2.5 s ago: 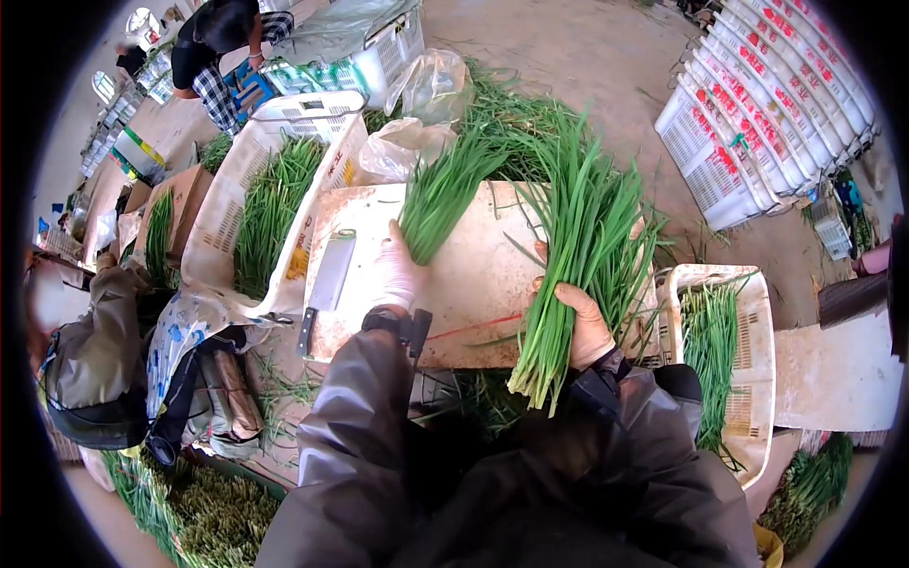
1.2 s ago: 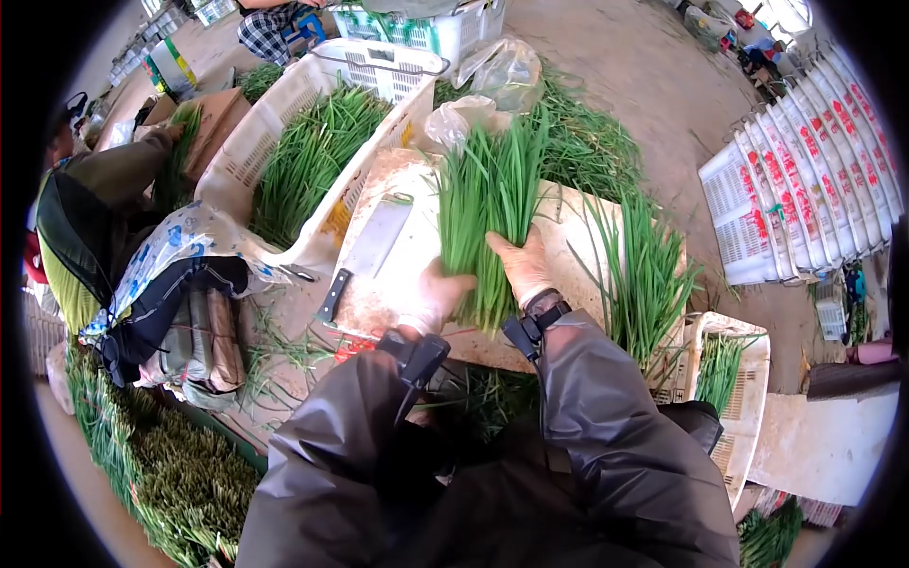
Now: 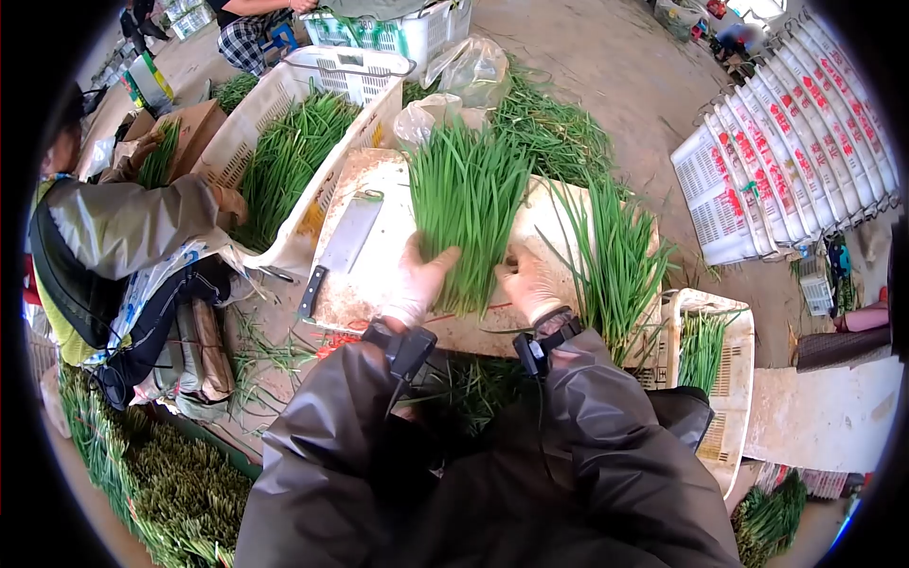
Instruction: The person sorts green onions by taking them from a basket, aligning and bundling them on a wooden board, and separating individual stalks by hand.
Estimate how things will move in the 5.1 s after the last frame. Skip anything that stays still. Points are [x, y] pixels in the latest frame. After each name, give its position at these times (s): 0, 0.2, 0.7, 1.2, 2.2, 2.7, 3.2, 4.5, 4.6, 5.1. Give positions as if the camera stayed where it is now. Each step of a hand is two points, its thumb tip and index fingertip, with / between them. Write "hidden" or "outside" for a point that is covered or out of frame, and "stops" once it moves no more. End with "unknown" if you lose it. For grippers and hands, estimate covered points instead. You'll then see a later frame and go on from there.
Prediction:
loose bunch of green onions: [616, 264] [616, 264] [616, 264] [616, 264] [603, 278] [603, 279] [608, 284] stops
left hand: [455, 248]/[427, 233] [452, 246]/[424, 232] [448, 245]/[413, 232] [558, 310]/[553, 298] [601, 321]/[595, 316] [586, 314]/[589, 313] [602, 338]/[605, 332] [599, 350]/[605, 335] [606, 354]/[609, 341] [619, 375]/[617, 364]
right hand: [500, 265]/[505, 253] [490, 299]/[495, 292] [466, 369]/[459, 344] [646, 334]/[646, 330] [614, 387]/[620, 395] [624, 381]/[617, 382] [628, 352]/[620, 355] [706, 316]/[705, 314] [662, 324]/[663, 324] [609, 347]/[598, 351]

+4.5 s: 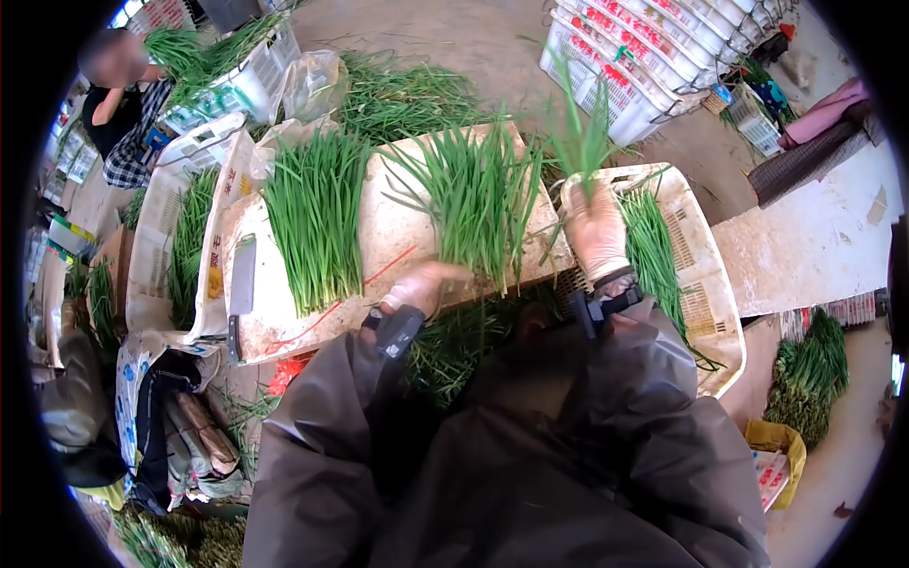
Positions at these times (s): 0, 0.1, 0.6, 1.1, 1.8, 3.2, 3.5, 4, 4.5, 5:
left hand: [469, 274]/[475, 257] [475, 276]/[481, 261] [492, 291]/[492, 281] [504, 306]/[487, 266] [488, 297]/[465, 291] [491, 294]/[481, 291] [501, 304]/[496, 301] [484, 387]/[489, 382] [477, 273]/[489, 283] [494, 314]/[495, 302]
right hand: [571, 187]/[577, 185] [540, 219]/[551, 219] [480, 267]/[485, 277] [485, 267]/[478, 276] [516, 253]/[521, 256] [485, 261]/[502, 264] [476, 274]/[505, 269] [491, 269]/[497, 264] [486, 286]/[489, 287] [477, 297]/[479, 287]

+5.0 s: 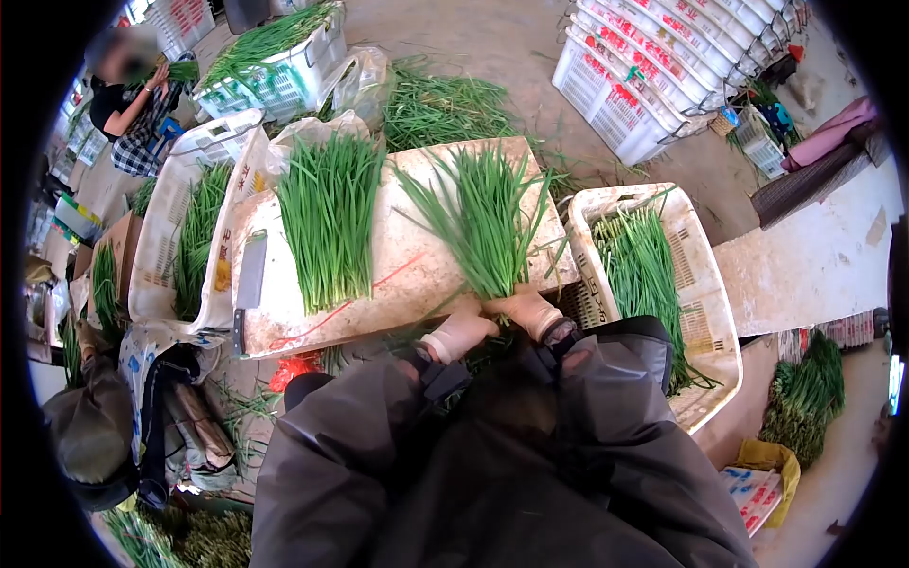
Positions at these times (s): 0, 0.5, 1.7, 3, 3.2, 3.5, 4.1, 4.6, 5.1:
loose bunch of green onions: [487, 227] [468, 229] [466, 227] [479, 233] [486, 236] [484, 234] [457, 233] [487, 267] [526, 275]
left hand: [499, 323]/[501, 311] [483, 293]/[492, 296] [479, 290]/[480, 287] [474, 293]/[484, 293] [475, 298]/[483, 299] [462, 288]/[465, 286] [436, 291]/[443, 281] [476, 354]/[466, 337] [502, 388]/[493, 356]
right hand: [484, 305]/[486, 296] [476, 342]/[479, 330] [490, 288]/[506, 286] [476, 332]/[482, 324] [477, 360]/[490, 353] [497, 389]/[500, 383] [471, 391]/[470, 385] [472, 337]/[463, 332] [486, 328]/[476, 326]

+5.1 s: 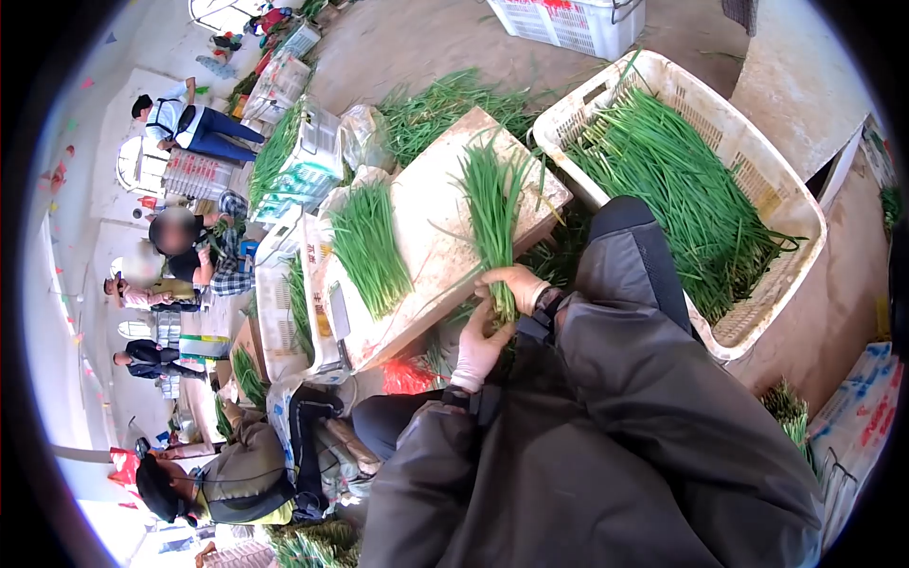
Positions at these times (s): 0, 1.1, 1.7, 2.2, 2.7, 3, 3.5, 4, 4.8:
loose bunch of green onions: [493, 220] [450, 279] [474, 251] [389, 265] [384, 221] [383, 209] [411, 247] [401, 301] [376, 312]
left hand: [509, 323]/[494, 298] [440, 291]/[436, 291] [453, 292]/[473, 292] [438, 280]/[422, 257] [447, 231]/[434, 219] [439, 224]/[428, 214] [423, 249]/[424, 228] [398, 282]/[394, 259] [373, 296]/[359, 281]
right hand: [482, 277]/[479, 279] [481, 338]/[474, 331] [478, 300]/[472, 301] [471, 330]/[466, 308] [443, 252]/[435, 225] [438, 237]/[438, 224] [446, 286]/[432, 276] [439, 300]/[447, 301] [506, 353]/[508, 331]

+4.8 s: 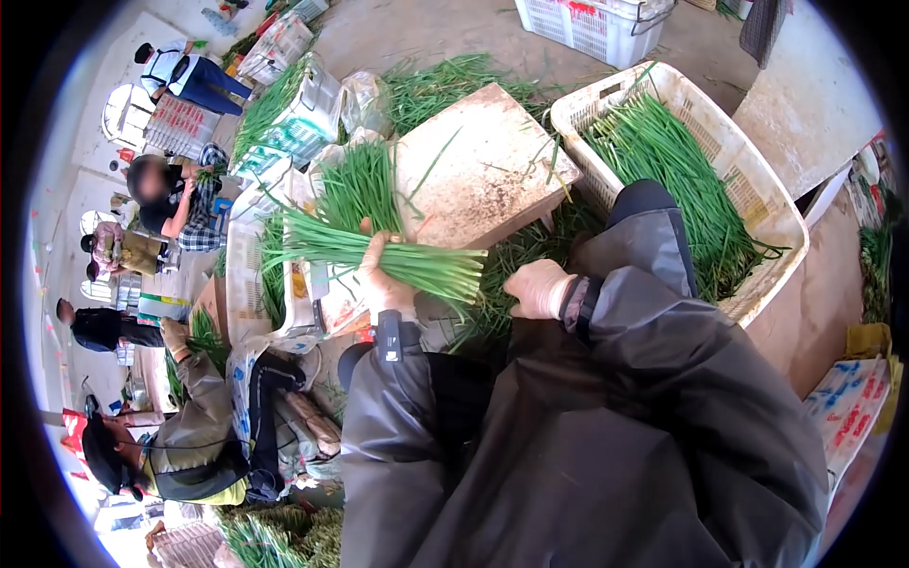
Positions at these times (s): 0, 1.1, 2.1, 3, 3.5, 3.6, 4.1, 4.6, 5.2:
loose bunch of green onions: [381, 256] [387, 241] [476, 143] [381, 234] [282, 228] [287, 216] [349, 199] [346, 198] [342, 201]
left hand: [383, 235]/[366, 221] [404, 251]/[399, 207] [358, 257]/[361, 251] [426, 248]/[419, 243] [286, 213]/[286, 209] [297, 205]/[296, 201] [360, 196]/[328, 198] [343, 193]/[320, 203] [354, 215]/[331, 215]
right hand: [514, 314]/[515, 294] [468, 303]/[445, 250] [510, 199]/[492, 192] [453, 325]/[455, 270] [473, 295]/[462, 252] [479, 293]/[469, 257] [494, 290]/[486, 263] [496, 296]/[490, 273] [494, 299]/[487, 276]

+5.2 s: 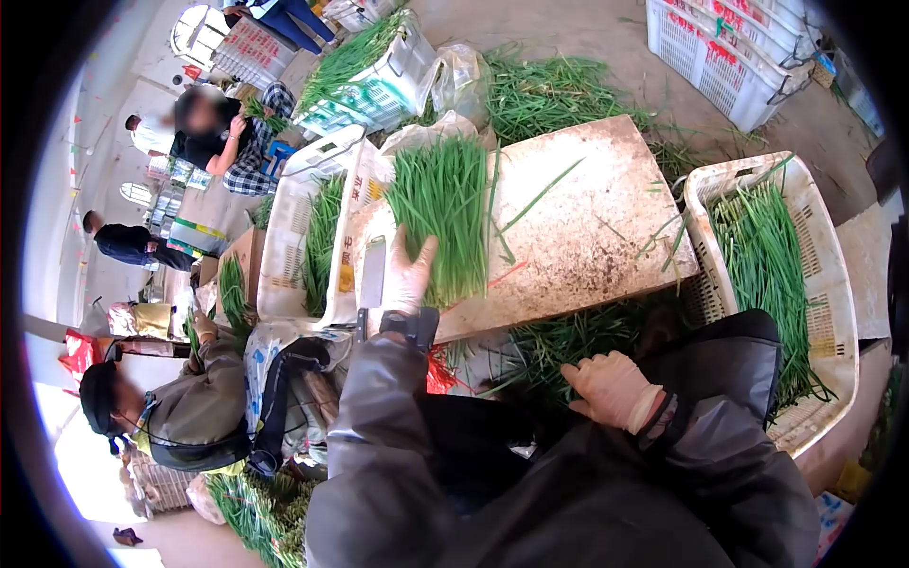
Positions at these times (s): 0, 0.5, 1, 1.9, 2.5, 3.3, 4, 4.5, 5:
left hand: [434, 241]/[402, 226] [451, 245]/[422, 221] [434, 248]/[423, 243] [562, 327]/[560, 282] [562, 338]/[557, 279] [572, 339]/[564, 280] stops
right hand: [576, 405]/[577, 378] [576, 405]/[579, 384] [587, 385]/[589, 360] [817, 377]/[820, 373] [766, 288]/[766, 279] [727, 293]/[735, 278] [746, 301]/[753, 286] [746, 308]/[758, 301] [727, 247]/[744, 223]

